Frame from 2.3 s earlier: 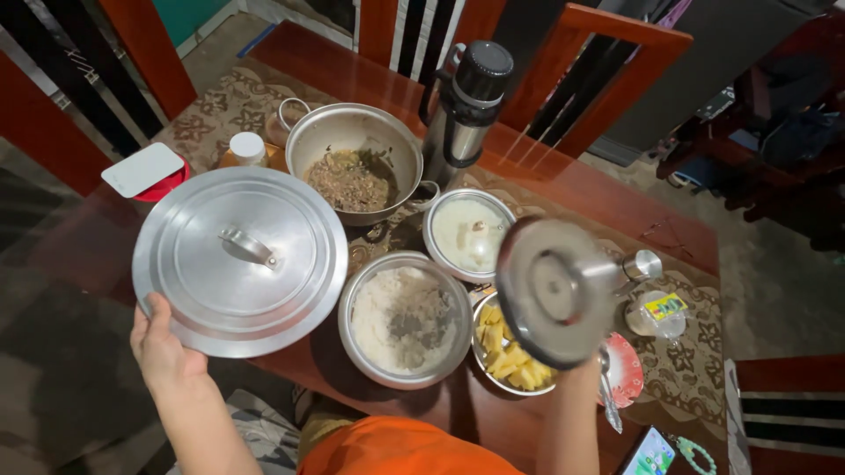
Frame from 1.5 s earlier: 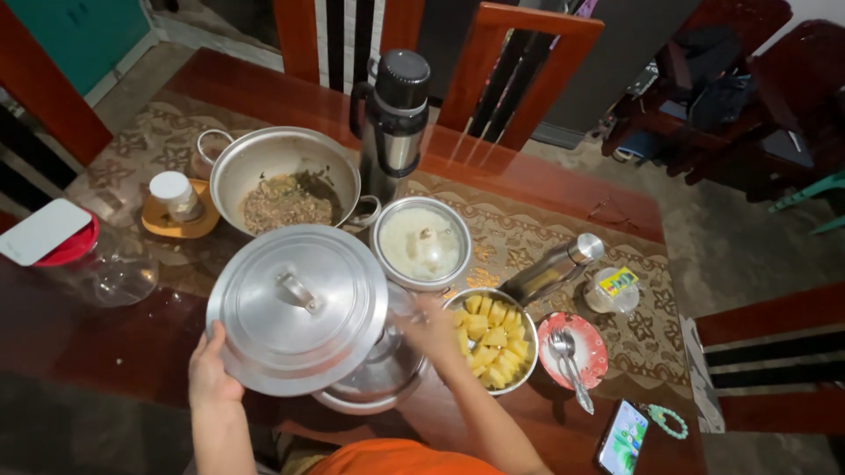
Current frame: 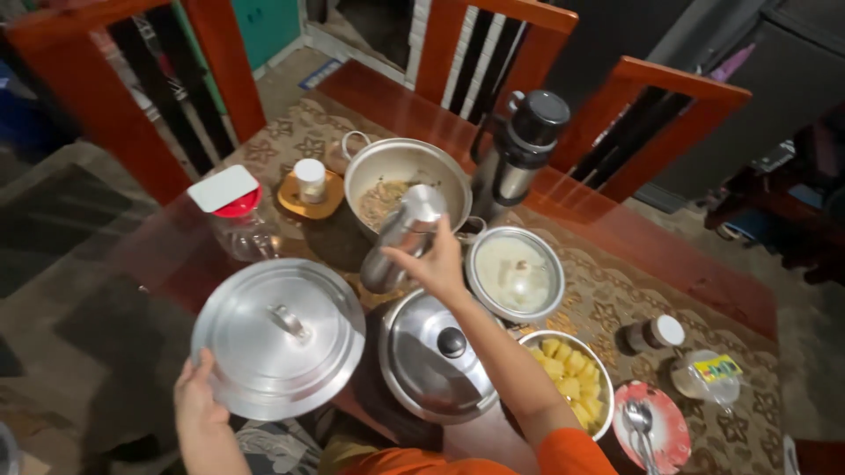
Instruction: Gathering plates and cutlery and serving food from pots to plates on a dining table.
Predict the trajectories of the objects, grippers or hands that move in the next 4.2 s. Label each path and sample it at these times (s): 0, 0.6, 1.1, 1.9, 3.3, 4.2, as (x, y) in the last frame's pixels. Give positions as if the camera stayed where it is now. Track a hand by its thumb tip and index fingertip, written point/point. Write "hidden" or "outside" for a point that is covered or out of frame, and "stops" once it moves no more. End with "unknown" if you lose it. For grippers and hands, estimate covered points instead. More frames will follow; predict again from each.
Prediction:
large aluminum pot lid: (279, 338) (318, 311) (328, 307) (330, 308) hidden hidden
slim steel flask: (403, 237) (327, 192) (324, 186) (308, 188) hidden hidden
left hand: (207, 349)/(211, 339) (262, 303)/(267, 299) (282, 284)/(289, 281) (281, 285)/(276, 274) outside outside
right hand: (386, 252)/(421, 223) (308, 204)/(342, 167) (305, 198)/(350, 169) (270, 248)/(267, 237) outside outside

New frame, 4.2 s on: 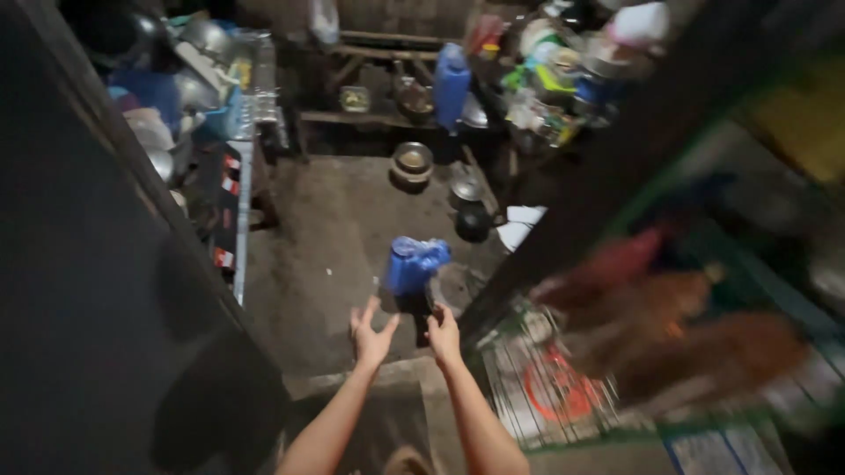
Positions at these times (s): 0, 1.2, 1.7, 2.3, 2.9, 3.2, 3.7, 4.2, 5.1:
left hand: (395, 315)/(382, 299) (301, 178)/(307, 184) (280, 94)/(282, 95) (240, 48)/(240, 48) (205, 17)/(203, 22) (202, 16)/(200, 17) (203, 31)/(200, 33) (233, 74)/(218, 70) (197, 159)/(186, 168)
right hand: (431, 311)/(429, 304) (314, 167)/(313, 171) (294, 99)/(291, 102) (244, 47)/(240, 48) (196, 19)/(194, 23) (196, 10)/(197, 14) (208, 32)/(209, 34) outside (176, 125)/(166, 123)

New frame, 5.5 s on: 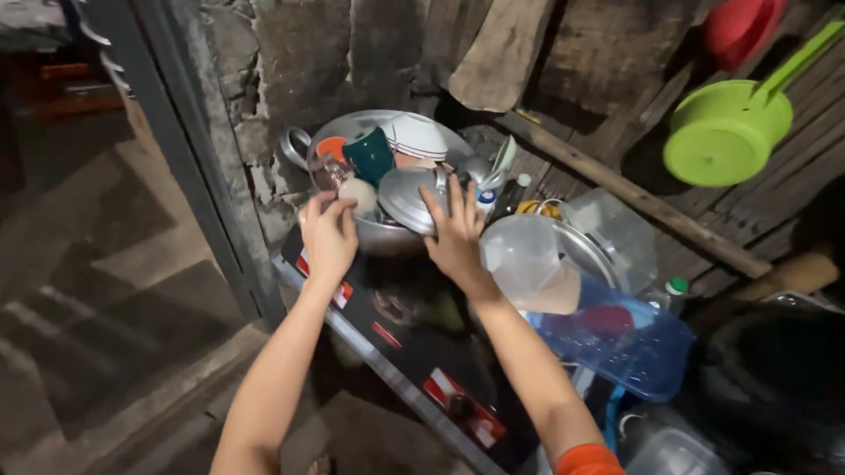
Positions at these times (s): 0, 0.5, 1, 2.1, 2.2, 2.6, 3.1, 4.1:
small aluminum lid with loop handle: (416, 198) (428, 202) (428, 205) (478, 158) (444, 164) (428, 190) (428, 199) (416, 185)
stack of beige square plates: (554, 286) (554, 286) (554, 286) (554, 286) (554, 286) (554, 286) (558, 288) (580, 301)
left hand: (349, 212)/(354, 202) (383, 154)/(382, 135) (416, 161)/(420, 157) (399, 131)/(400, 102) (388, 120)/(383, 88) (410, 167)/(411, 156) (465, 203)/(463, 176) (553, 308)/(549, 283)
right hand: (428, 234)/(424, 190) (453, 234)/(430, 187) (450, 238)/(427, 192) (487, 208)/(497, 159) (465, 214)/(465, 165) (438, 226)/(429, 171) (573, 266)/(581, 269) (633, 305)/(623, 311)

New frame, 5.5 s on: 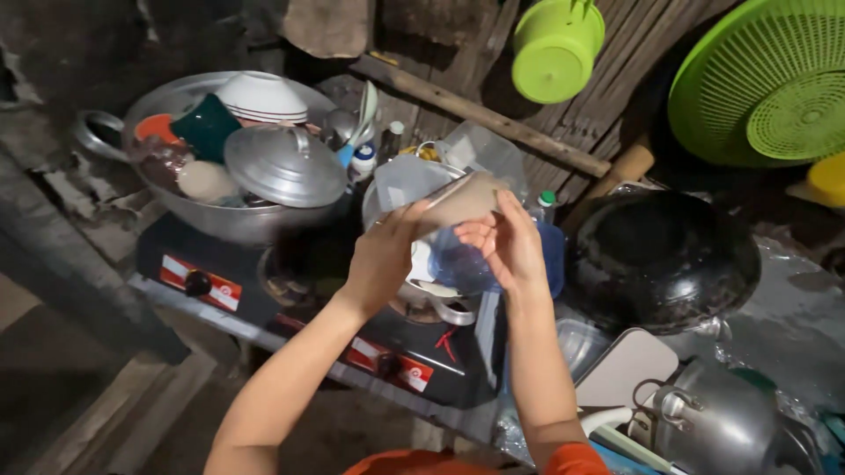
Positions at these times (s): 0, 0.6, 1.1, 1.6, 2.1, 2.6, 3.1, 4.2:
small aluminum lid with loop handle: (285, 165) (285, 165) (285, 165) (285, 165) (285, 165) (282, 142) (267, 141) (459, 148)
stack of beige square plates: (456, 205) (353, 199) (380, 234) (385, 255) (299, 312) (241, 299) (277, 299) (303, 294)
left hand: (408, 232)/(424, 200) (325, 235)/(314, 208) (353, 255)/(340, 234) (358, 279)/(347, 262) (272, 338)/(266, 318) (192, 317)/(197, 299) (225, 311)/(231, 292) (256, 304)/(260, 287)
right hand: (507, 195)/(490, 195) (378, 295)/(376, 288) outside unknown

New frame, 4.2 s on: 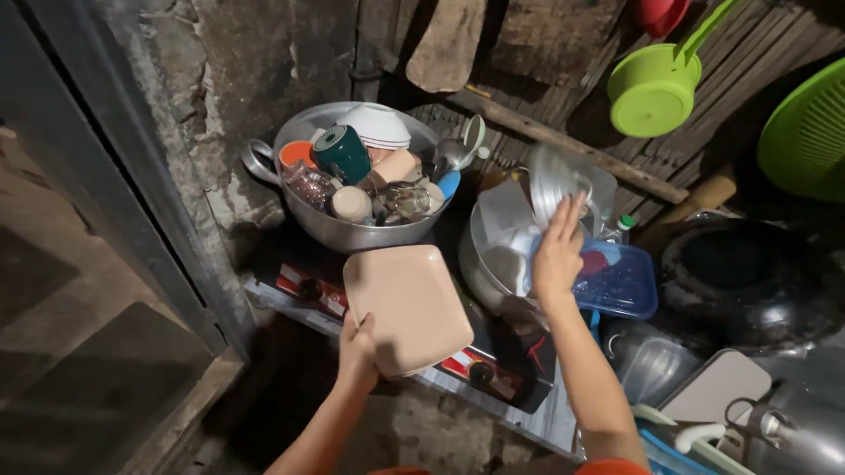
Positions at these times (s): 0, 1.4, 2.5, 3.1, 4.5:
small aluminum lid with loop handle: (560, 189) (530, 245) stops
stack of beige square plates: (407, 307) (403, 310) (398, 319) (399, 314) (378, 333)
metal spoon: hidden hidden hidden (404, 211) (378, 318)
left hand: (371, 315)/(370, 300) (372, 319)/(368, 303) (365, 328)/(363, 318) (366, 322)/(363, 306) (343, 344)/(347, 334)
right hand: (550, 236)/(565, 196) (433, 178)/(427, 160) (389, 175)/(399, 164) (410, 215)/(407, 204) (356, 325)/(357, 283)

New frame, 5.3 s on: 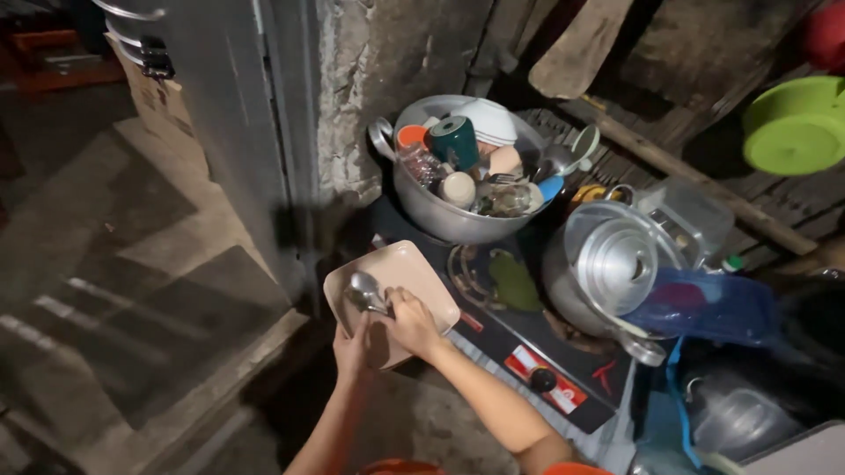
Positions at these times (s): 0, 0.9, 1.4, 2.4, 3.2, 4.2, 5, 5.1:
stack of beige square plates: (391, 301) (368, 286) (351, 290) (122, 182) outside outside outside outside
metal spoon: (374, 306) (337, 286) (322, 291) (89, 204) outside outside outside outside
metal spoon: (380, 300) (342, 285) (335, 278) (106, 201) outside outside outside outside
left hand: (365, 315)/(363, 310) (340, 289)/(340, 281) (321, 292)/(323, 290) (100, 198)/(91, 204) outside outside outside outside
right hand: (380, 318)/(386, 291) (345, 291)/(346, 288) (338, 288)/(339, 279) (118, 246)/(101, 228) outside outside outside outside

